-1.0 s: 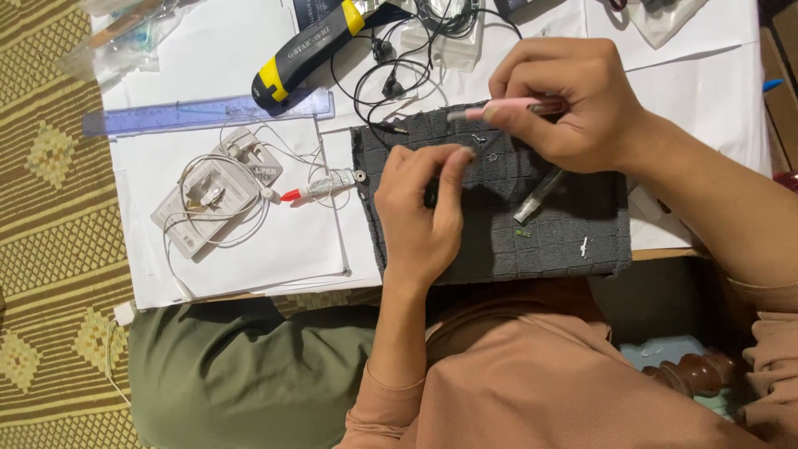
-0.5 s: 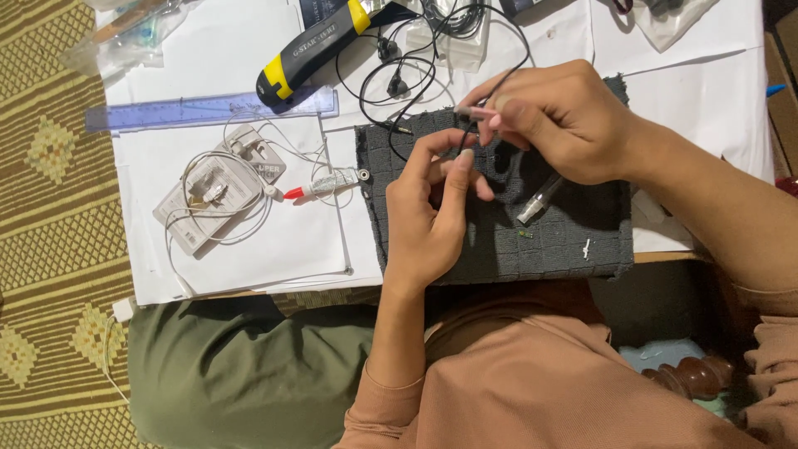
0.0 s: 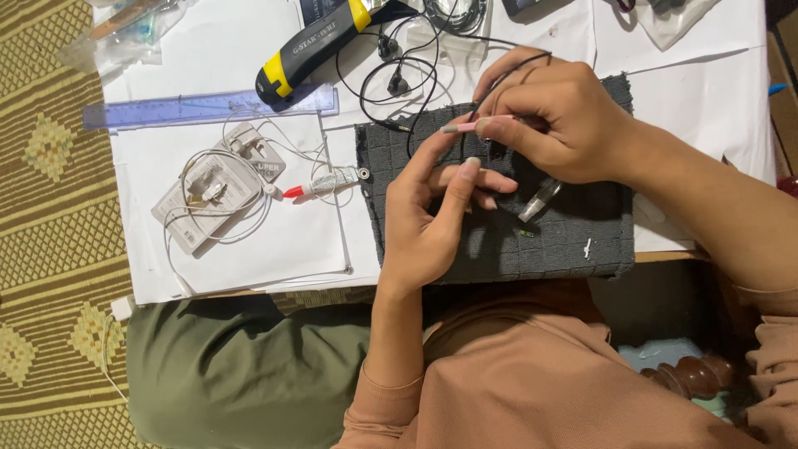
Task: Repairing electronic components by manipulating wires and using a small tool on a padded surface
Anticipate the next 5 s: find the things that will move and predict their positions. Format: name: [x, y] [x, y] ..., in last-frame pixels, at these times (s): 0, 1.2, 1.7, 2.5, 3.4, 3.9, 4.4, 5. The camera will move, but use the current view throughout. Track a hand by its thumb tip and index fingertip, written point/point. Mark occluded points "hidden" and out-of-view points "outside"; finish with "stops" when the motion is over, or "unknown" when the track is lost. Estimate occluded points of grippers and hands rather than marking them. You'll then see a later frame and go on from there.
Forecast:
pink pen-style craft knife: [491, 125] [485, 151] [496, 109] [483, 135] [488, 141] [536, 47] [521, 99] [538, 30]
black wired earphones: [459, 127] [453, 128] [461, 134] [460, 135] [459, 130] [461, 129] [459, 99] [449, 100]
left hand: [473, 171]/[474, 127] [488, 193]/[463, 112] [482, 208]/[460, 114] [473, 192]/[472, 121] [469, 186]/[473, 123] [480, 197]/[484, 139] [414, 105]/[416, 71] [397, 78]/[390, 76]
right hand: [486, 127]/[491, 133] [474, 150]/[492, 156] [482, 114]/[495, 117] [470, 147]/[494, 140] [477, 148]/[502, 152] [528, 77]/[506, 99] [498, 146]/[575, 130] [549, 31]/[539, 75]

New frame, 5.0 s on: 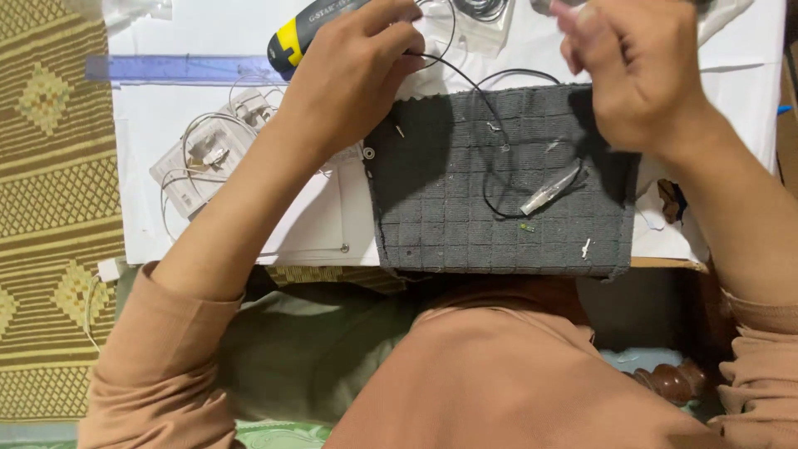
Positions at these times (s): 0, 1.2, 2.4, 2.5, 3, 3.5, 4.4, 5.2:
pink pen-style craft knife: [567, 15] [530, 102] [507, 125] [506, 125] [515, 128] [503, 135] [515, 129] [518, 120]
black wired earphones: [468, 82] [464, 103] [449, 130] [448, 130] [444, 128] [445, 129] [442, 131] [447, 127]
left hand: [416, 55]/[409, 52] [453, 148]/[456, 86] [451, 163]/[458, 121] [451, 157]/[456, 124] [451, 152]/[451, 122] [448, 158]/[447, 127] [449, 158]/[435, 133] [447, 155]/[439, 124]
right hand: [579, 15]/[562, 63] [521, 106]/[520, 107] [494, 127]/[498, 121] [494, 129]/[497, 123] [506, 131]/[509, 125] [493, 139]/[497, 135] [505, 133]/[511, 130] [512, 127]/[511, 119]

